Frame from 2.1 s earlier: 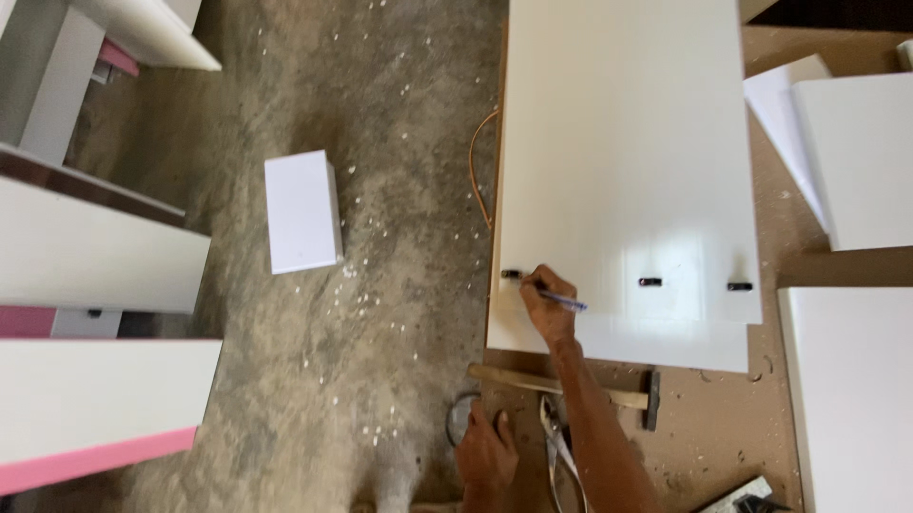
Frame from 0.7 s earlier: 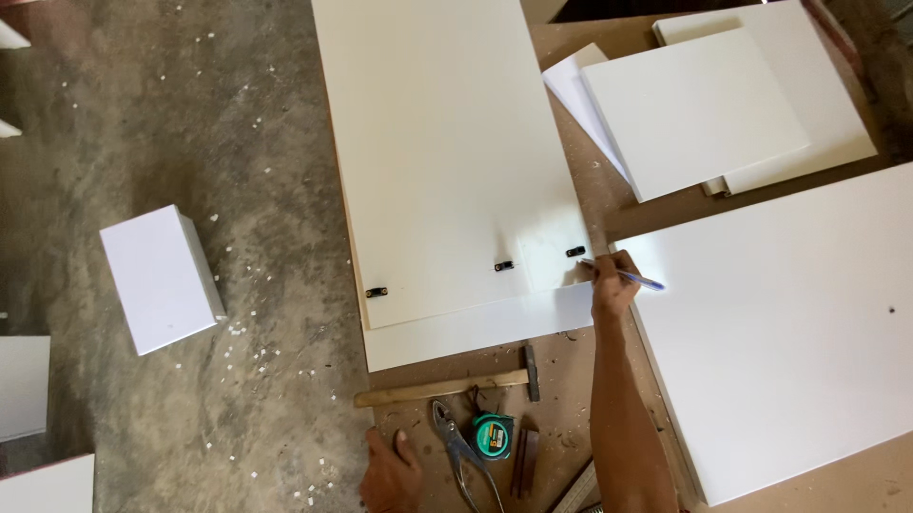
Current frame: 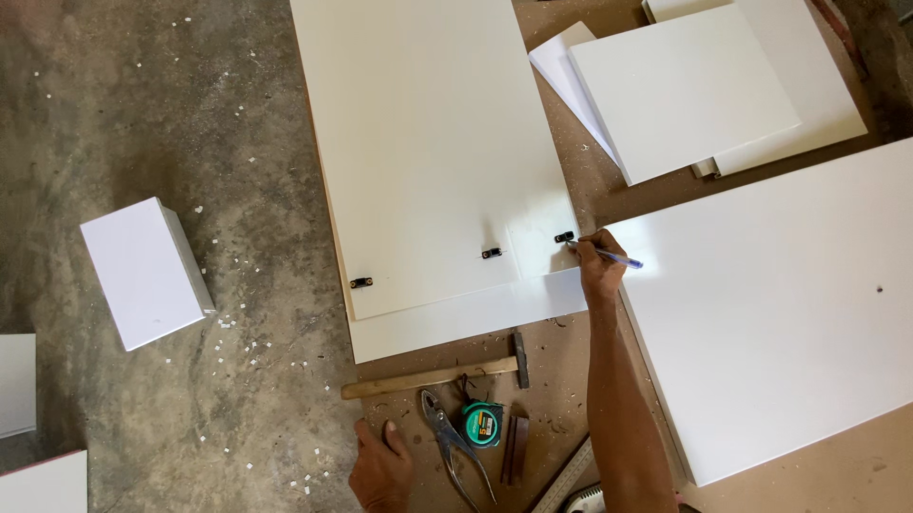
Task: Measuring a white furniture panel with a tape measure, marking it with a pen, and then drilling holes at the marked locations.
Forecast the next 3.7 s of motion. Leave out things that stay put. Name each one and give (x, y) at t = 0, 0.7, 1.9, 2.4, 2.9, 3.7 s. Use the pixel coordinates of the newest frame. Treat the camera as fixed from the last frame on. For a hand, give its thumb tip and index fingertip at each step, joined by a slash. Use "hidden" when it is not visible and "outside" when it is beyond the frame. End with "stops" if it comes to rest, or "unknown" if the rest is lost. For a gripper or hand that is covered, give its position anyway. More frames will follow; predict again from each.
blue ballpoint pen: (608, 255) (606, 255) (574, 373) (581, 397) stops
large white panel with black clips: (432, 143) (432, 143) (432, 143) (400, 116) (416, 99) outside
right hand: (581, 250)/(581, 253) (581, 250)/(579, 254) (539, 408)/(541, 414) (384, 309)/(422, 326) (381, 270)/(426, 294) (366, 196)/(396, 249)

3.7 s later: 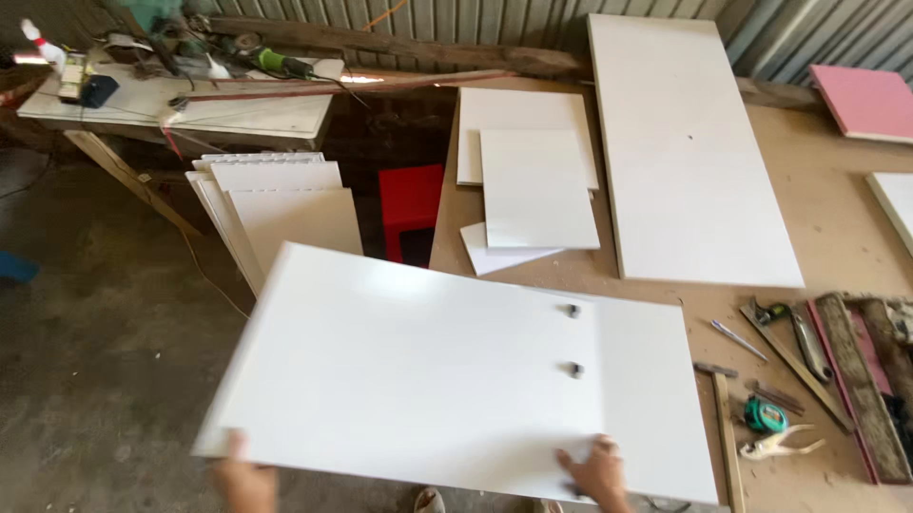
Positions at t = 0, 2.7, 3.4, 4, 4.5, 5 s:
green tape measure: (765, 416) (761, 422) (606, 433) (546, 293) (549, 296) (538, 305)
large white panel with black clips: (421, 373) (488, 375) (506, 376) stops
left hand: (267, 440)/(241, 423) (450, 409)/(407, 404) (592, 429)/(586, 433) (352, 276)/(350, 283) (438, 305)/(432, 280) (522, 322)/(507, 290)
right hand: (553, 453)/(595, 443) (743, 442)/(759, 401) (608, 452)/(586, 414) (548, 317)/(556, 293) (546, 322)/(555, 293) (671, 350)/(680, 329)

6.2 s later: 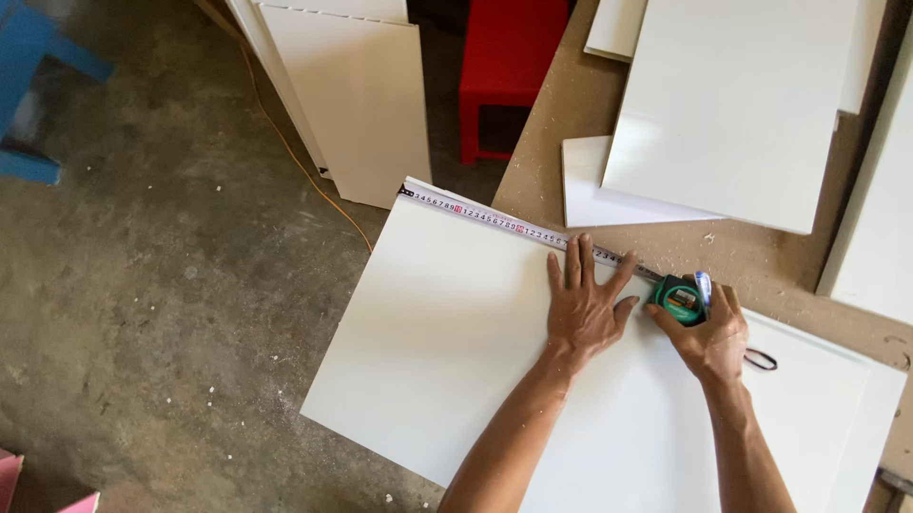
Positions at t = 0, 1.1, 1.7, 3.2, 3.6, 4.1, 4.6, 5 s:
blue ballpoint pen: (703, 292) (701, 310) (571, 241) (566, 246) (662, 299) (600, 321) (568, 220) (565, 219)
green tape measure: (678, 301) (650, 301) (679, 302) (677, 299) (658, 296) (609, 288) (580, 207) (565, 201)
left hand: (638, 305)/(635, 260) (627, 309)/(628, 260) (613, 298)/(622, 256) (640, 301)/(637, 250) (629, 301)/(630, 253) (517, 332)/(519, 334) (510, 325)/(502, 328) (496, 319)/(490, 321)
right hand: (652, 315)/(690, 287) (680, 284)/(639, 264) (545, 239)/(537, 242) (538, 242)/(533, 242) (637, 295)/(664, 273) (593, 309)/(589, 305) (562, 231)/(558, 226) (550, 221)/(545, 215)

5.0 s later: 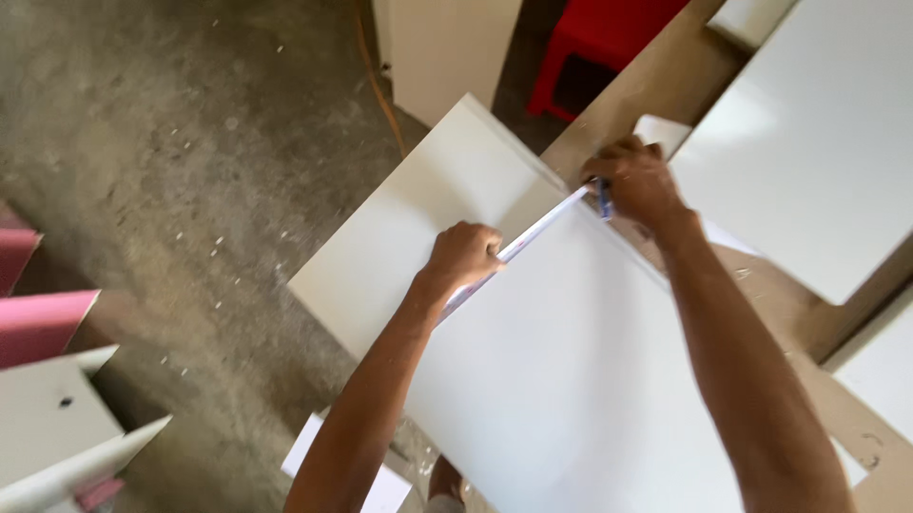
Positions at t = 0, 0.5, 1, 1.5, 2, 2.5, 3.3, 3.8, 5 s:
blue ballpoint pen: (605, 197) (591, 182) (591, 175) (634, 237) (620, 224) (614, 237) (605, 228) (606, 229) (664, 307)
green tape measure: (613, 178) (605, 163) (600, 168) (606, 167) (600, 170) (598, 178) (596, 170) (597, 170) (600, 177)
left hand: (496, 269)/(489, 269) (546, 218)/(553, 192) (563, 194)/(566, 186) (561, 195)/(566, 191) (566, 189)/(562, 186) (566, 197)/(567, 192) (566, 188)/(568, 186) (564, 191)/(566, 187) (570, 199)/(569, 191)
right hand: (589, 193)/(586, 186) (579, 184)/(577, 174) (571, 186)/(575, 155) (586, 224)/(584, 221) (581, 214)/(576, 213) (576, 220)/(574, 221) (572, 216)/(571, 214) (573, 216)/(571, 215) (633, 276)/(631, 280)

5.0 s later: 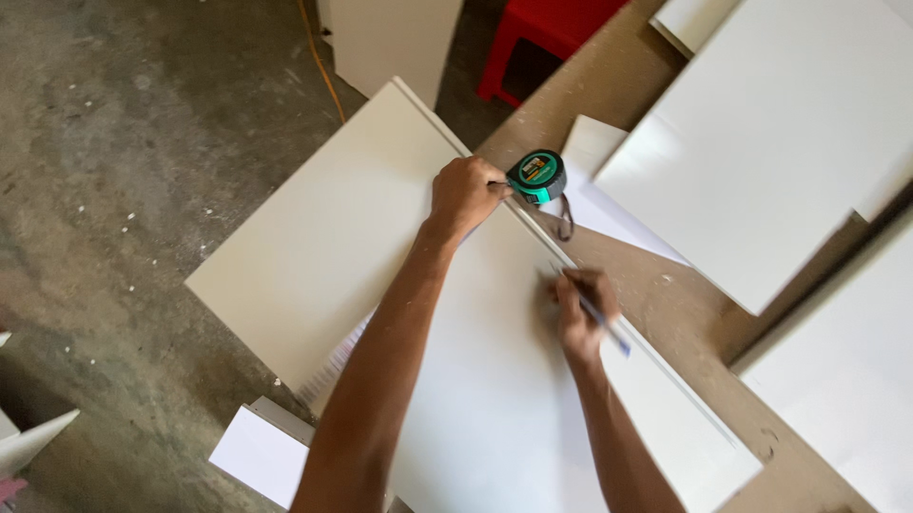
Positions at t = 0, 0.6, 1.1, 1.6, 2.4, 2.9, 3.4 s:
blue ballpoint pen: (592, 312) (585, 414) (605, 375) (611, 292) (612, 288) (608, 287) (649, 303)
green tape measure: (536, 175) (593, 239) (596, 237) (599, 238) stops
left hand: (506, 197)/(506, 188) (564, 251)/(564, 245) (564, 253)/(562, 250) (559, 254)/(568, 249) (565, 253)/(566, 249) (565, 252)/(566, 250) (569, 247)/(570, 243)
right hand: (564, 280)/(563, 283) (554, 416)/(548, 370) (570, 339)/(552, 327) (576, 281)/(570, 274) (575, 278)/(570, 273) (576, 277)/(570, 272) (603, 282)/(597, 282)

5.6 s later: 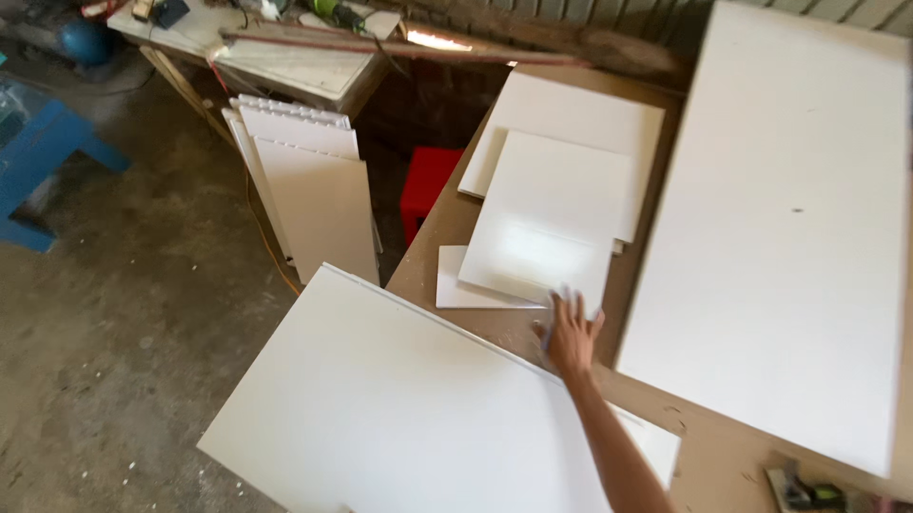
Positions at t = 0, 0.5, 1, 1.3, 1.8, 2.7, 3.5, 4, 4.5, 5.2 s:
blue ballpoint pen: (549, 316) (554, 237) (521, 275) (543, 271) (471, 415) (494, 301) (492, 310) stops
large white panel with black clips: hidden hidden (438, 435) (426, 427) stops
small narrow white panel: (471, 289) (471, 289) (520, 284) (534, 284) (541, 478) (474, 245) (473, 251) (472, 253) stops
medium squarish white panel: (545, 221) (556, 155) (558, 164) (558, 164) (558, 164) (558, 164) (558, 164) (558, 164) hidden hidden
right hand: (535, 334)/(554, 295) (550, 237)/(553, 208) (500, 307)/(526, 256) (526, 276)/(550, 263) (529, 439)/(497, 427) (474, 316)/(494, 295) (473, 314)/(489, 296) stops

